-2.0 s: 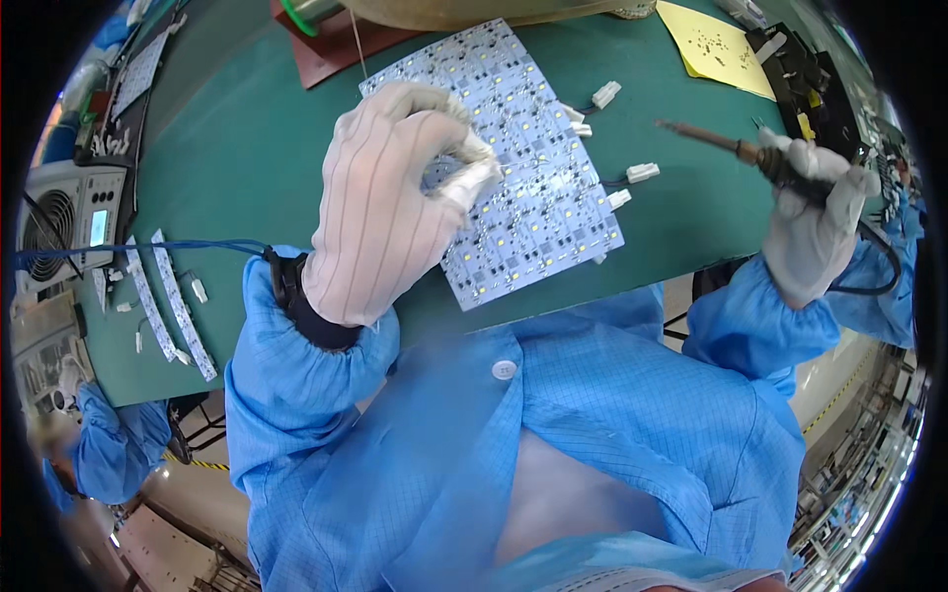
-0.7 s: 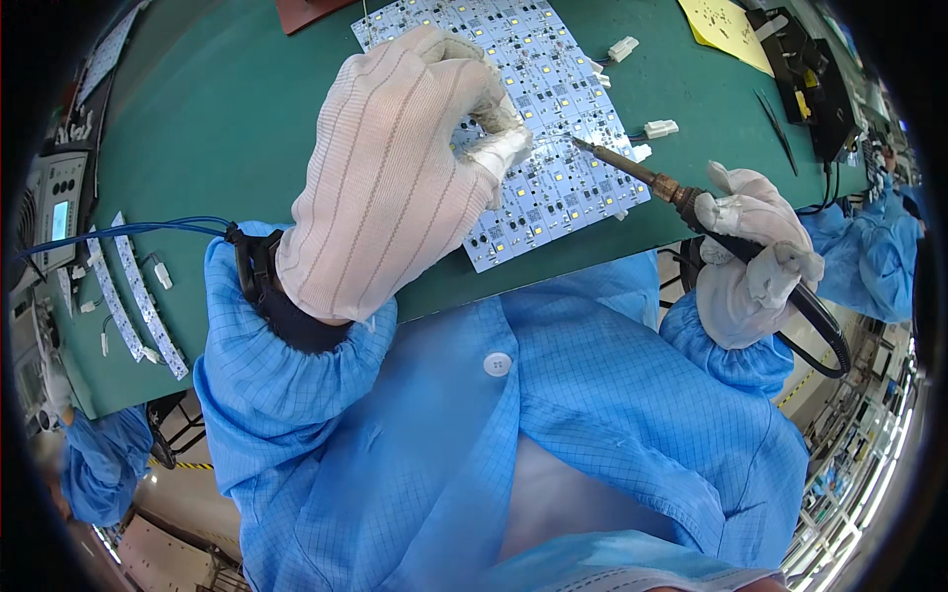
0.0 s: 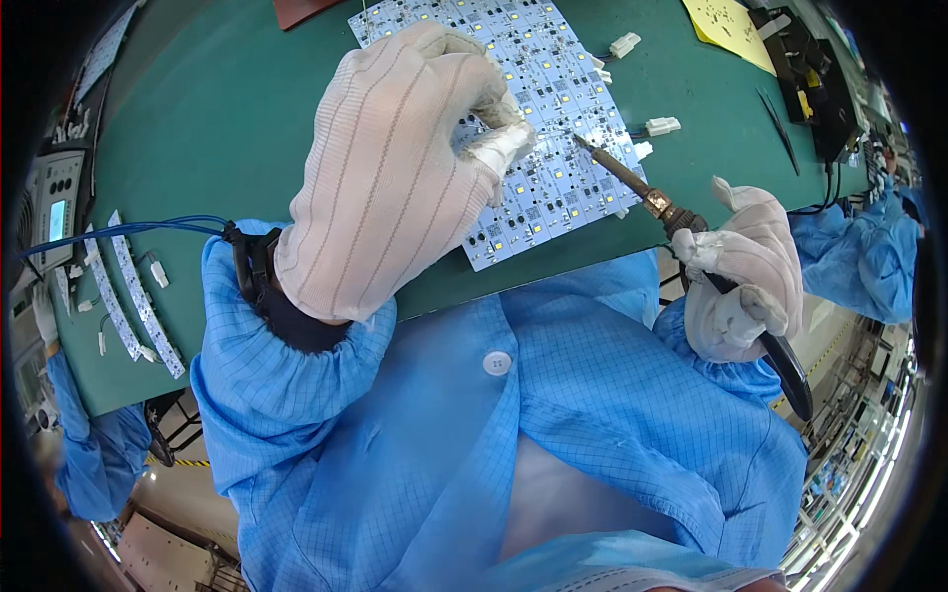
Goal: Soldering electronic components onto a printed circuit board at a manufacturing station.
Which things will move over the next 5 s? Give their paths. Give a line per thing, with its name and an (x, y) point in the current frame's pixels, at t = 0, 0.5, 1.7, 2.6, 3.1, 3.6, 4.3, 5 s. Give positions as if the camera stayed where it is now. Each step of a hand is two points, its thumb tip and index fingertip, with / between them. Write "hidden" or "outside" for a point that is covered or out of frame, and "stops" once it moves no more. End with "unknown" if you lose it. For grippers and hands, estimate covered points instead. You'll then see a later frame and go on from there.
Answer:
soldering iron with black handle: (678, 222) (675, 222) (675, 221) (739, 197) (725, 166) (727, 165) (798, 76) (801, 84)
thin silver solder wire: (533, 135) (531, 145) (534, 144) (510, 104) (511, 102) (523, 112) (440, 97) (426, 105)
left hand: (494, 145)/(482, 114) (508, 153)/(489, 128) (510, 153)/(490, 132) (480, 120)/(477, 98) (483, 111)/(471, 83) (494, 120)/(480, 95) (425, 96)/(411, 82) (412, 101)/(396, 86)
right hand: (736, 316)/(691, 236) (736, 324)/(677, 243) (743, 331)/(694, 246) (803, 296)/(758, 208) (806, 189)/(753, 161) (815, 184)/(749, 151) (824, 93)/(829, 69) (850, 99)/(809, 79)

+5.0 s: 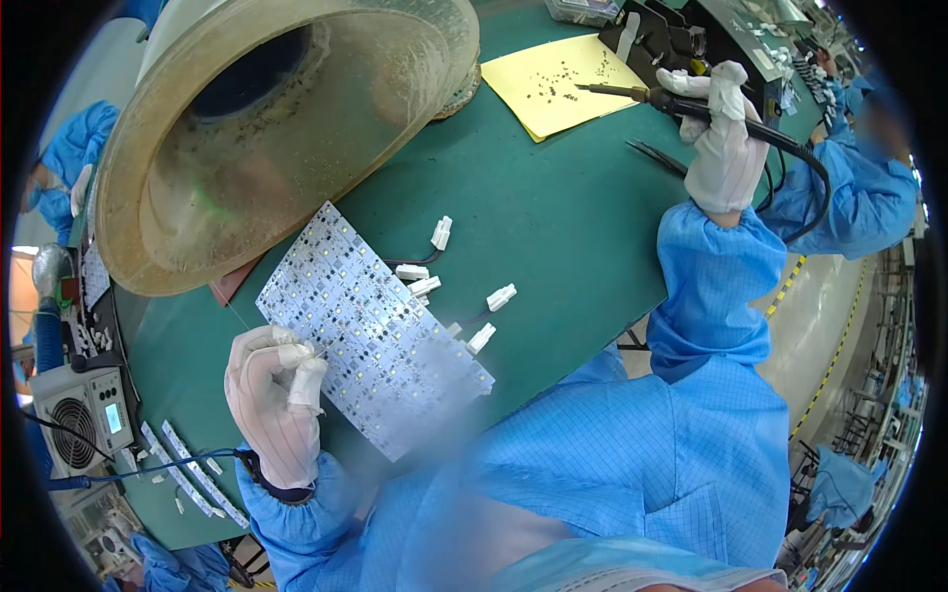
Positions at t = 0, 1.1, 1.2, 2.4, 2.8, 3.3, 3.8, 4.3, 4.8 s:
soldering iron with black handle: (664, 101) (682, 109) (681, 108) (673, 117) (672, 101) (671, 121) stops
thin silver solder wire: (321, 360) (315, 362) (315, 361) (321, 367) (322, 372) (325, 376) stops
left hand: (313, 359)/(297, 358) (308, 360)/(294, 360) (311, 360)/(294, 360) (323, 368)/(301, 367) (325, 372)/(302, 372) (326, 377)/(305, 375) (318, 379)/(303, 378) (328, 382)/(307, 379) (329, 382)/(308, 380)
right hand: (722, 75)/(673, 81) (712, 95)/(691, 96) (711, 95)/(690, 98) (707, 113)/(696, 105) (703, 91)/(690, 84) (713, 104)/(696, 100) (716, 110)/(700, 103) (725, 110)/(702, 104) (710, 118)/(707, 99)

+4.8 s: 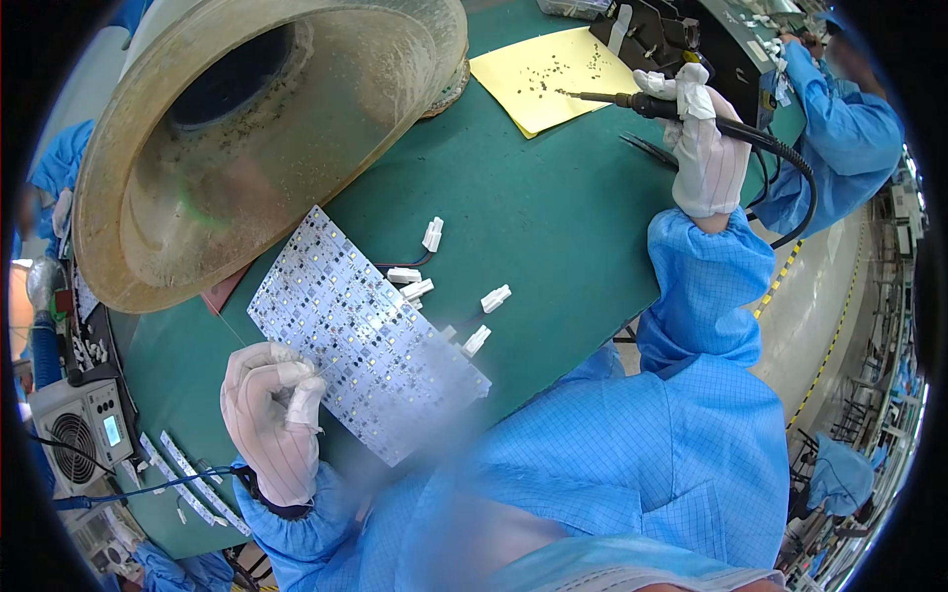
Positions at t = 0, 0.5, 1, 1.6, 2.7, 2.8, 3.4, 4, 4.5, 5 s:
soldering iron with black handle: (647, 105) (645, 106) (646, 109) (640, 113) (656, 129) (656, 151) (500, 418) (479, 442) (461, 440) (465, 433)
thin silver solder wire: (320, 374) (321, 376) (321, 376) hidden (310, 373) (313, 364) (321, 371) (349, 387) (354, 388) (358, 388)
right hand: (680, 96)/(676, 79) (685, 86)/(668, 81) (690, 80)/(665, 86) (678, 83)/(661, 97) (712, 98)/(674, 100) (710, 123)/(666, 119) (601, 488)/(533, 399) (555, 521)/(506, 437) (522, 514)/(490, 437) (521, 504)/(494, 427)

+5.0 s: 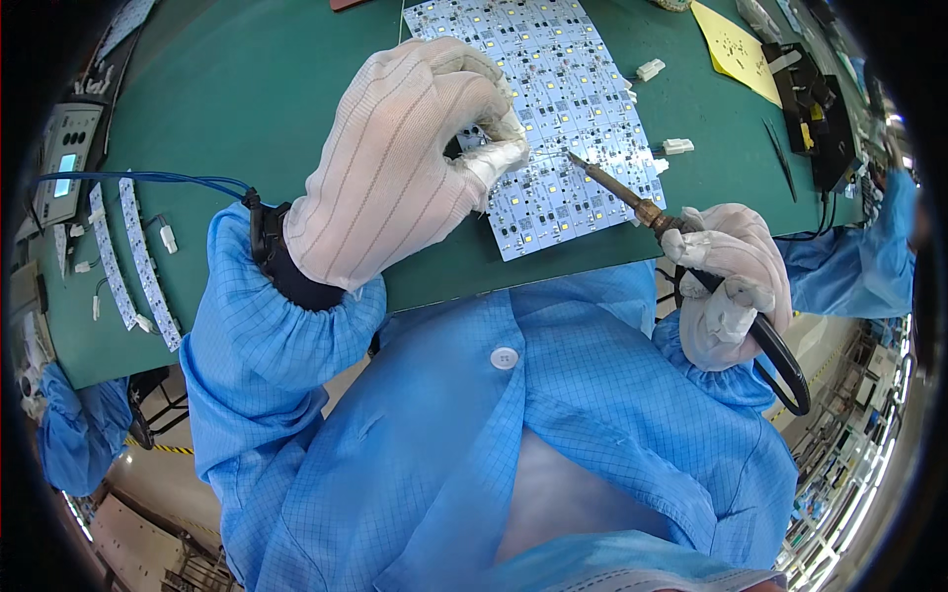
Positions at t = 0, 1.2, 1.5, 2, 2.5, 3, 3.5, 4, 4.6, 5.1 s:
soldering iron with black handle: (670, 229) (666, 229) (666, 228) (666, 227) (668, 225) (695, 220) (810, 101) (781, 154) (718, 154) (719, 147)
thin silver solder wire: (526, 147) (532, 157) (531, 157) (530, 156) (530, 156) (529, 148) (508, 120) (505, 96) (509, 98) (494, 100)
left hand: (507, 162)/(498, 131) (516, 172)/(505, 139) (515, 173)/(504, 139) (515, 171)/(501, 140) (513, 168)/(502, 140) (509, 161)/(498, 131) (493, 133)/(482, 109) (489, 107)/(473, 84) (490, 107)/(466, 85) (476, 110)/(463, 85)
right hand: (738, 307)/(683, 242) (742, 319)/(677, 245) (741, 315)/(684, 247) (741, 315)/(680, 248) (747, 311)/(682, 249) (787, 318)/(706, 240) (813, 105)/(804, 80) (797, 168)/(808, 142) (759, 159)/(734, 130) (791, 152)/(743, 134)

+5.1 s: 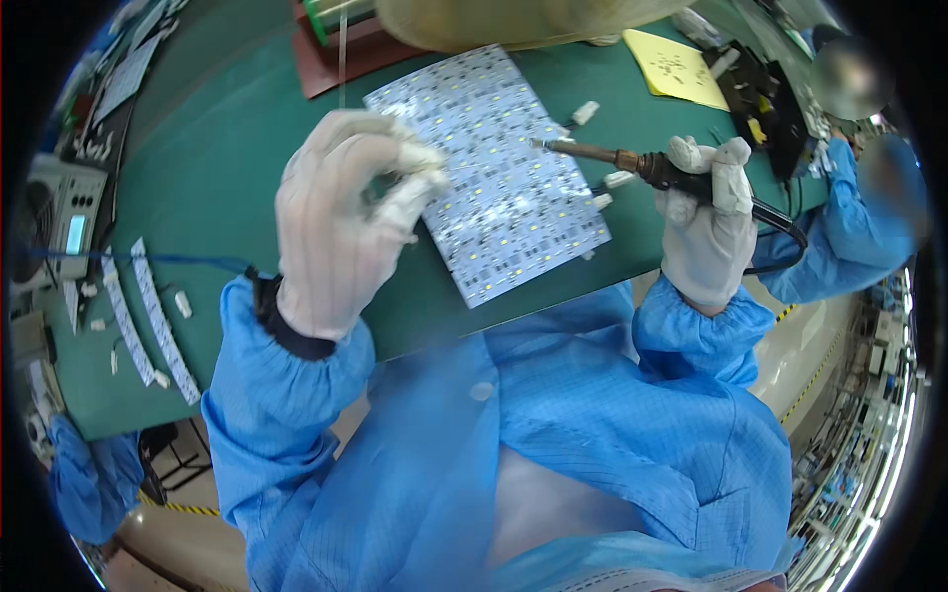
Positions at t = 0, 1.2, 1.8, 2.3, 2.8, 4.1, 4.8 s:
soldering iron with black handle: (658, 170) (731, 124) (726, 121) (726, 112) (729, 112) (765, 136) (667, 239)
thin silver solder wire: (446, 170) (374, 161) (379, 166) (381, 170) hidden (397, 177) (465, 201)
left hand: (433, 180)/(418, 162) (370, 158)/(350, 158) (373, 164)/(355, 162) (373, 169)/(358, 164) unknown
right hand: (727, 157)/(679, 153) (770, 124)/(739, 122) (760, 120)/(740, 115) (763, 108)/(738, 110) (766, 108)/(741, 109) (810, 150)/(789, 137) (798, 258)/(687, 229)

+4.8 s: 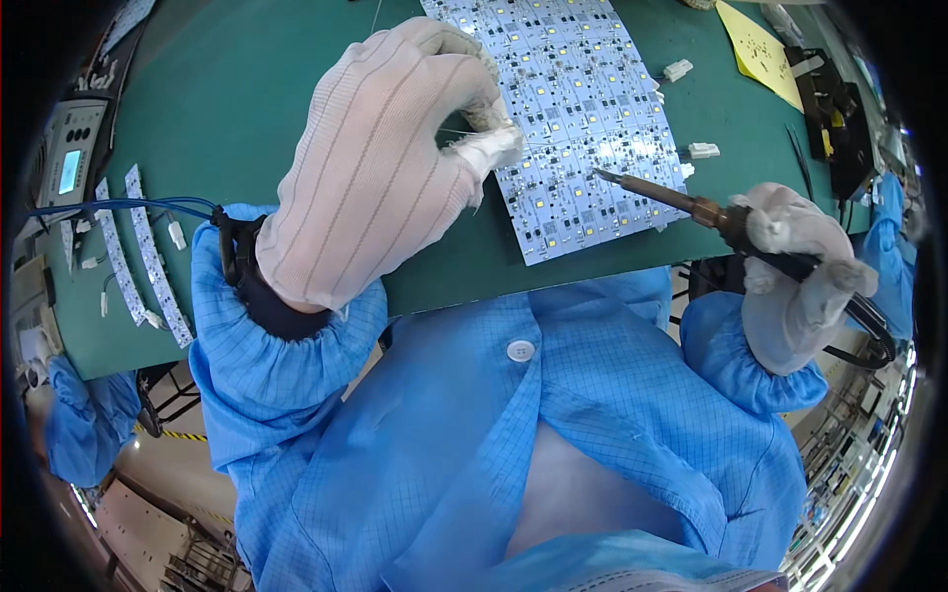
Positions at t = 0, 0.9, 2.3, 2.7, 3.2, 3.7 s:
soldering iron with black handle: (736, 226) (692, 220) (669, 254) stops
thin silver solder wire: (518, 136) (522, 167) (525, 172) stops
left hand: (500, 147)/(473, 120) (492, 177)/(470, 145) (503, 182)/(478, 149) (498, 184)/(475, 155) stops
right hand: (858, 288)/(758, 221) (829, 295)/(711, 209) (738, 372)/(670, 275) (735, 379)/(674, 275) (723, 400)/(675, 282) (728, 415)/(683, 280)

